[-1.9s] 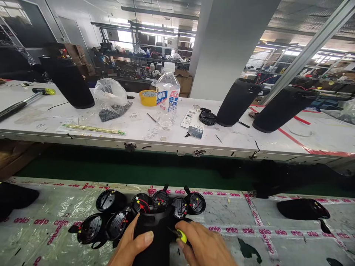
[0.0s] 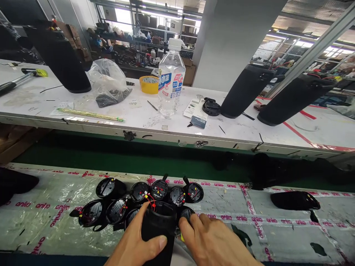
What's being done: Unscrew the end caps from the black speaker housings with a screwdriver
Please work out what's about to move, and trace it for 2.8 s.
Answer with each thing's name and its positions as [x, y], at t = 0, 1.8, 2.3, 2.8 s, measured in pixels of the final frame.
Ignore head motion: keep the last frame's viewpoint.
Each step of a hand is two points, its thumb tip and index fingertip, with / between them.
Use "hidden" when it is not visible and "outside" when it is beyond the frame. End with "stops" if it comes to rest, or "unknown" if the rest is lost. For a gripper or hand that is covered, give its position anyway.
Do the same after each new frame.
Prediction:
black cylindrical speaker housing: [159, 233] [152, 227] [148, 237] [154, 237]
yellow and black screwdriver: [182, 236] [177, 219] [177, 226] [177, 229]
left hand: [166, 231]/[160, 203] [140, 209]/[147, 197] [143, 208]/[147, 209] [153, 213]/[159, 206]
right hand: [196, 234]/[183, 227] [166, 230]/[170, 214] [180, 233]/[173, 224] [178, 230]/[179, 229]

